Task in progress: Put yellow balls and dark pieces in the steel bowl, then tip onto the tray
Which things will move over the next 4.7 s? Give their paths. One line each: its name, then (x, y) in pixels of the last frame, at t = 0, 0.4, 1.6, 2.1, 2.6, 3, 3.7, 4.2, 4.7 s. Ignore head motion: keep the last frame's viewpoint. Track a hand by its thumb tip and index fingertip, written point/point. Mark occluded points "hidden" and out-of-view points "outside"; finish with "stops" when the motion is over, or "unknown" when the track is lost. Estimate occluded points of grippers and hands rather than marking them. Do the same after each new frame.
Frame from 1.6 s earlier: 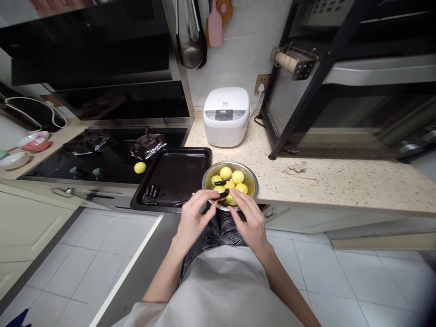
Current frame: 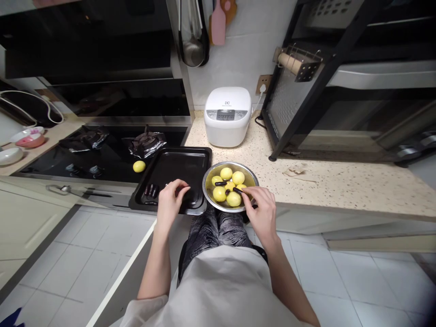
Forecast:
dark oblong piece: (183, 190) (224, 197) (240, 183) (237, 183) (238, 183) stops
dark oblong piece: (155, 191) (155, 191) hidden hidden (157, 189) (160, 190) (216, 197) (227, 189) (230, 176)
dark oblong piece: (151, 190) (151, 190) hidden hidden hidden hidden (212, 203) (207, 200) (204, 199)
left hand: (189, 187)/(188, 189) (219, 200)/(223, 201) (162, 180)/(168, 179) (160, 191)/(159, 185) (160, 190)/(157, 183) (164, 191)/(163, 187) (220, 199)/(222, 192) (218, 195)/(219, 188) (213, 193)/(215, 186)
right hand: (244, 194)/(240, 192) (225, 203)/(218, 196) (246, 183)/(238, 182) (241, 189)/(235, 187) (241, 191)/(234, 190) (242, 192)/(234, 190) (223, 198)/(221, 193) (230, 183)/(232, 179) (231, 171)/(231, 170)

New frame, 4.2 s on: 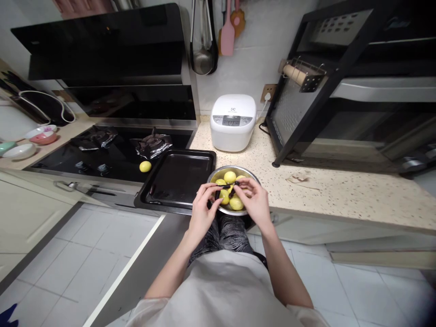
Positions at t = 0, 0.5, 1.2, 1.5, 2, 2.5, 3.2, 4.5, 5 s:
dark oblong piece: (232, 192) (235, 180) stops
dark oblong piece: (211, 202) (208, 200) (224, 186) (220, 181) (227, 181) stops
dark oblong piece: hidden hidden hidden hidden hidden hidden (156, 188) (229, 190) (231, 195)
left hand: (222, 198)/(223, 190) (217, 195)/(219, 188) (219, 195)/(224, 188) (218, 184)/(224, 182) (221, 182)/(231, 183) (211, 181)/(218, 181) (156, 189)/(158, 185) (226, 192)/(229, 188) (221, 193)/(225, 187)
right hand: (234, 186)/(236, 183) (235, 174)/(235, 174) (232, 185)/(228, 182) (238, 191)/(234, 190) (246, 195)/(240, 194) (245, 193)/(239, 192) (239, 181)/(230, 176) (254, 194)/(246, 189) (257, 196)/(249, 191)

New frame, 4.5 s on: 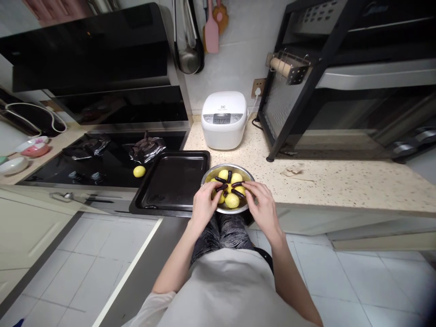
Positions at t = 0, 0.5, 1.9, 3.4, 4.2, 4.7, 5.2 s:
dark oblong piece: (219, 186) (219, 186) (221, 186) (203, 178) hidden hidden hidden
dark oblong piece: (237, 193) (237, 193) (239, 190) (222, 180) (165, 200) hidden hidden
dark oblong piece: (237, 183) (237, 183) (239, 182) (225, 179) (166, 196) (165, 198) hidden
dark oblong piece: (230, 176) (230, 176) (230, 176) (230, 176) (230, 176) (227, 175) (158, 202)
dark oblong piece: (221, 180) (221, 180) (221, 182) (201, 176) hidden hidden hidden
left hand: (221, 191)/(223, 187) (216, 192)/(219, 186) (224, 193)/(225, 184) (203, 183)/(203, 179) (152, 201)/(155, 198) (157, 202)/(160, 196) (164, 208)/(157, 188)
right hand: (248, 191)/(240, 186) (251, 193)/(243, 188) (237, 191)/(233, 181) (225, 185)/(220, 182) (175, 197)/(170, 196) (228, 175)/(223, 174) (163, 198)/(159, 199)

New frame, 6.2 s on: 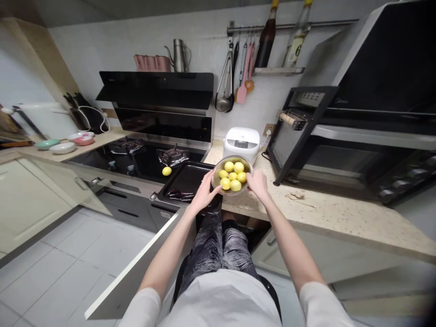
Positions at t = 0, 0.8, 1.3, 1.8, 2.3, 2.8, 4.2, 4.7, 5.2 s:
steel bowl: (232, 175) (211, 166) (221, 160) (246, 190) (242, 198) stops
yellow ball: (225, 183) (211, 202) (211, 202) (212, 203) (213, 196) (237, 208) (250, 200) (248, 203) (247, 205)
yellow ball: (236, 185) (217, 187) (217, 187) (217, 187) (217, 187) (217, 187) (217, 187) (217, 187) (213, 184)
yellow ball: (223, 174) hidden hidden (208, 179) stops
yellow ball: (242, 177) (214, 175) stops
yellow ball: (232, 176) hidden hidden (208, 173) stops
yellow ball: (229, 166) (205, 167) stops
yellow ball: (238, 167) (214, 167) stops
left hand: (221, 186)/(216, 171) (224, 182)/(209, 167) (220, 187)/(209, 172) (216, 206)/(216, 198) (219, 200)/(218, 190) (237, 212)/(239, 197) (236, 211)/(238, 205) (214, 193)/(219, 184) (216, 188)/(214, 180)
right hand: (248, 176)/(245, 179) (220, 166)/(218, 152) (231, 162)/(230, 146) (264, 195)/(259, 197) (258, 201)/(257, 206) (236, 209)/(235, 197) (254, 200)/(247, 190) (253, 204)/(246, 197) (251, 205)/(244, 202)

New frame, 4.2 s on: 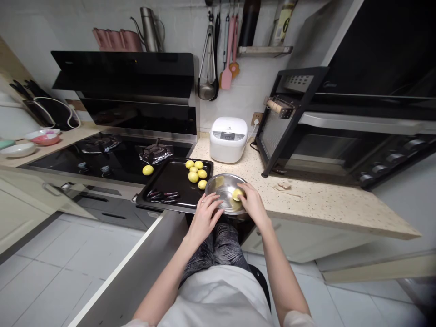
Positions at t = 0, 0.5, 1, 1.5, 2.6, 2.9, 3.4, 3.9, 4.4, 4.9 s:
yellow ball: (202, 184) (203, 184) (198, 181) (215, 198) (236, 186) (235, 187) (234, 191) stops
yellow ball: (193, 177) (193, 177) (193, 177) (193, 177) (193, 177) (193, 177) (193, 177) (194, 175) (189, 176) (222, 185)
left hand: (222, 209)/(225, 203) (200, 190)/(205, 181) (201, 186)/(199, 177) (218, 204)/(215, 195) (227, 217)/(228, 206) (226, 215)/(228, 208) (226, 215)/(229, 209) (196, 181)/(203, 176) (186, 180)/(192, 175) (221, 189)/(222, 182)
right hand: (242, 195)/(234, 185) (241, 199)/(233, 192) (239, 200)/(231, 198) (236, 201)/(229, 199) (235, 190)/(234, 181) (234, 190)/(233, 185) (235, 190)/(232, 187) (246, 211)/(238, 207) (239, 215)/(233, 208) (239, 215)/(232, 207)

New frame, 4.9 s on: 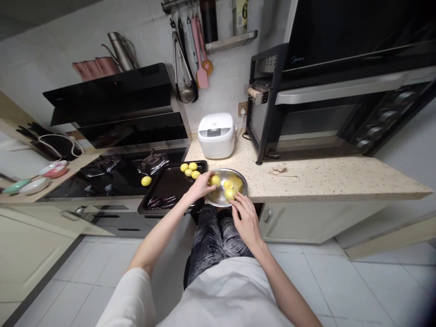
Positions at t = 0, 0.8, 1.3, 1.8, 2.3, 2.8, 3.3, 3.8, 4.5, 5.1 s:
yellow ball: (196, 174) (196, 174) (196, 174) (197, 174) (207, 177) (212, 189) (211, 190) (211, 190) hidden hidden
yellow ball: (188, 172) (188, 172) (188, 172) (188, 172) (188, 172) (188, 172) (188, 172) (189, 172) (220, 193) (219, 195)
left hand: (215, 185)/(216, 179) (215, 186)/(222, 181) (212, 181)/(223, 179) (193, 179)/(203, 174) (209, 183)/(207, 176) (212, 192)/(213, 186) (201, 179)/(203, 176) (188, 177)/(191, 171) (218, 198)/(219, 190) (214, 197)/(221, 194)

